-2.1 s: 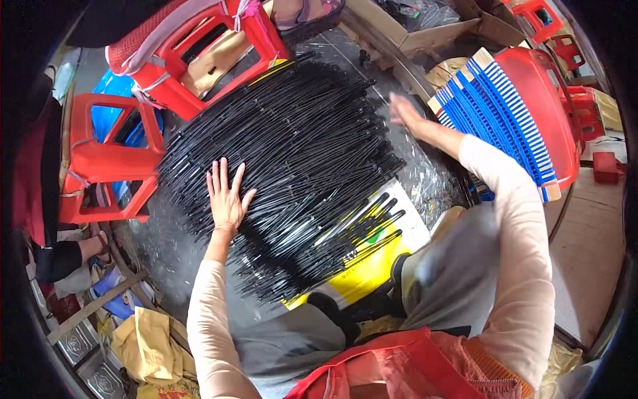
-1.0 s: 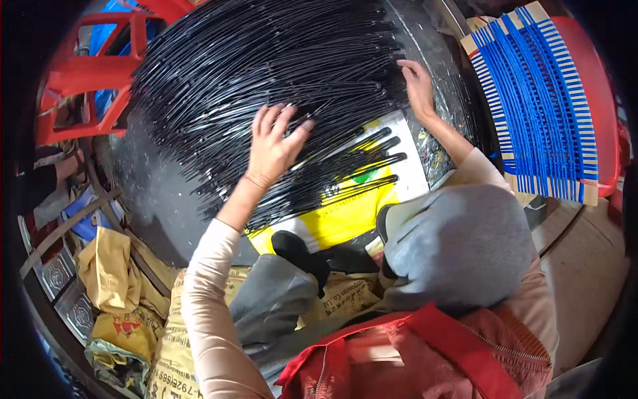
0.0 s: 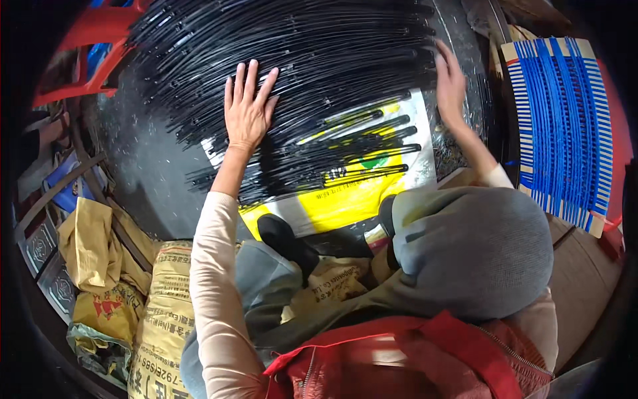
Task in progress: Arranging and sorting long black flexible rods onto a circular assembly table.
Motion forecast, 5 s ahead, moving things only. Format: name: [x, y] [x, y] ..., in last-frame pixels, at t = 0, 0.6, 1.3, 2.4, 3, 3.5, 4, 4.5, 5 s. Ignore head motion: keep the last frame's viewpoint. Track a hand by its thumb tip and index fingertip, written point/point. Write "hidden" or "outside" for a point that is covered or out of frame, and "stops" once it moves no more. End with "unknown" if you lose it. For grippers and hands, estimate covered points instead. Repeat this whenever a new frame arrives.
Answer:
pile of long black flexible rods: [284, 70] [294, 109] [290, 110] [287, 94] [288, 88] [294, 83] [296, 67] [293, 70] [293, 72]
left hand: [278, 95]/[280, 67] [346, 188]/[355, 172] [350, 169]/[358, 151] [358, 167]/[365, 157] [347, 121]/[350, 112] [353, 165]/[354, 148] [361, 106]/[370, 80] [363, 160]/[370, 146] [371, 116]/[382, 101]
right hand: [441, 62]/[438, 47] [423, 162]/[423, 149] [404, 149]/[402, 139] [410, 144]/[408, 139] [406, 107]/[407, 96] [412, 128]/[410, 136] [420, 92]/[419, 81] [419, 96]/[419, 86] [425, 95]/[432, 87]

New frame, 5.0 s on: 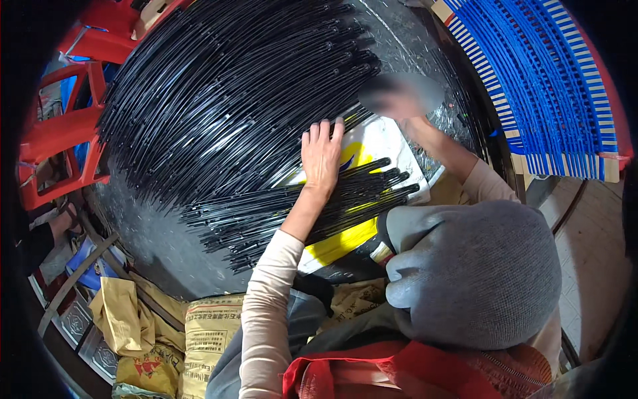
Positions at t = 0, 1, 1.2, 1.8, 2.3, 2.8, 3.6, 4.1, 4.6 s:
left hand: [334, 139]/[338, 120] [353, 154]/[351, 146] [357, 163]/[355, 151] [336, 147]/[331, 146] [330, 147]/[321, 122] [337, 148]/[331, 124] [347, 152]/[337, 140] [323, 129]/[320, 119] [323, 112]/[324, 101]
right hand: [383, 96]/[391, 84] [395, 106]/[387, 97] [380, 111]/[373, 103] [378, 77]/[383, 80] [383, 84]/[381, 81] [390, 98]/[390, 105] [377, 87]/[375, 84] [374, 102]/[378, 85] [373, 102]/[374, 72]

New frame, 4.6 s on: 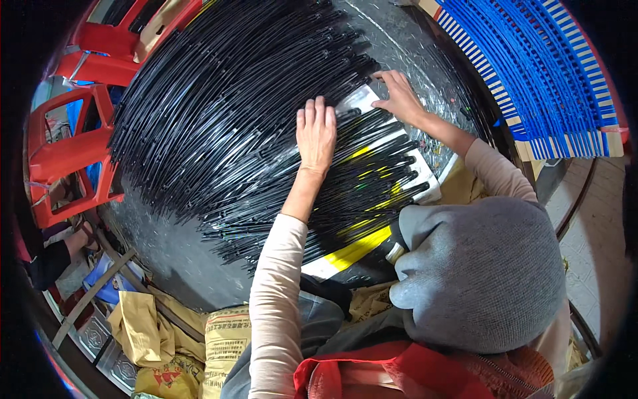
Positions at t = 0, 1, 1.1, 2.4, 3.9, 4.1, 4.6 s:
left hand: [328, 118]/[327, 108] [355, 144]/[347, 131] [356, 143]/[347, 130] [276, 83]/[271, 75] [304, 100]/[304, 81] [313, 110]/[315, 100] [328, 135]/[326, 110]
right hand: [376, 104]/[373, 75] [382, 90]/[379, 83] [381, 89]/[377, 82] [355, 104]/[351, 100] [349, 107]/[341, 105] [355, 104]/[344, 102] [353, 80]/[346, 81]

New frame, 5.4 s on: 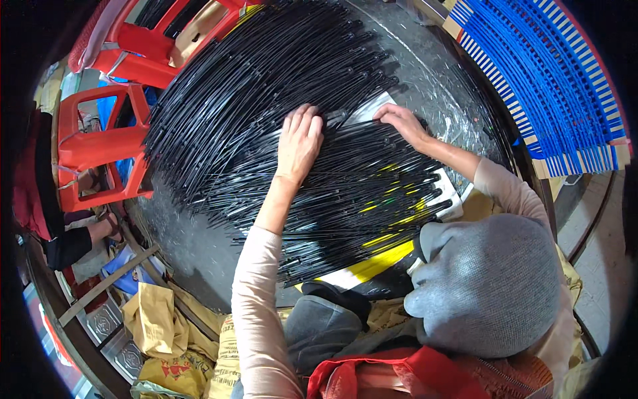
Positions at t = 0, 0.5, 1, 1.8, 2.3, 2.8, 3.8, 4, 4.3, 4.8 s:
left hand: [318, 130]/[319, 119] [325, 133]/[322, 132] [332, 130]/[324, 101] [357, 144]/[341, 127] [352, 139]/[344, 140] [353, 138]/[346, 137] [350, 140]/[343, 140] [352, 145]/[344, 143] [349, 135]/[343, 132] [349, 132]/[342, 132]
right hand: [382, 119]/[376, 120] [366, 76]/[355, 69] [365, 95]/[362, 96] [390, 76]/[385, 77] [395, 105]/[404, 103] [387, 104]/[383, 90] [380, 138]/[370, 127] [389, 133]/[382, 128] [390, 85]/[378, 77] [394, 96]/[395, 96]

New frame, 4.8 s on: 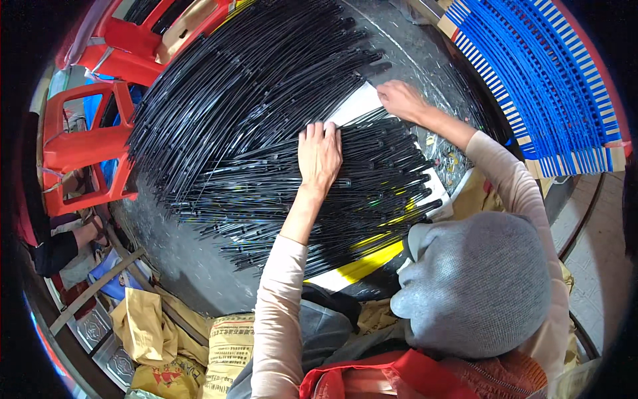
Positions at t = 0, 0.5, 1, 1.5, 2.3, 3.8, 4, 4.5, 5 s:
left hand: [338, 130]/[331, 131] [342, 128]/[331, 129] [342, 131]/[334, 142] [324, 124]/[318, 112] [328, 127]/[329, 121] [339, 128]/[332, 133] [337, 129]/[331, 132] [320, 113]/[317, 93] [308, 130]/[312, 111]
right hand: [384, 94]/[385, 95] [363, 80]/[362, 79] [369, 89]/[362, 80] [373, 93]/[376, 95] [365, 99]/[362, 99] [385, 93]/[377, 83] [388, 97]/[382, 91] [370, 108]/[374, 105] [378, 98]/[372, 95]

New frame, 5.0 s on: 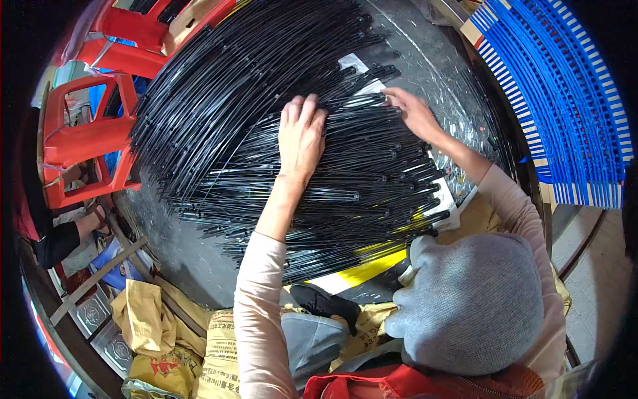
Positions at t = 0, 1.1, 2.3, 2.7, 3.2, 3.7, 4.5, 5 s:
left hand: [316, 131]/[322, 111] [339, 125]/[333, 125] [339, 125]/[335, 121] [340, 126]/[334, 123] [326, 113]/[321, 110] [308, 106]/[293, 91] [297, 112]/[295, 107] [289, 122]/[283, 127]
right hand: [392, 100]/[385, 97] [401, 69]/[396, 67] [394, 84]/[380, 69] [353, 73]/[355, 70] [344, 86]/[354, 84] [344, 83]/[350, 66] [336, 74]/[341, 74] [332, 97]/[337, 93]

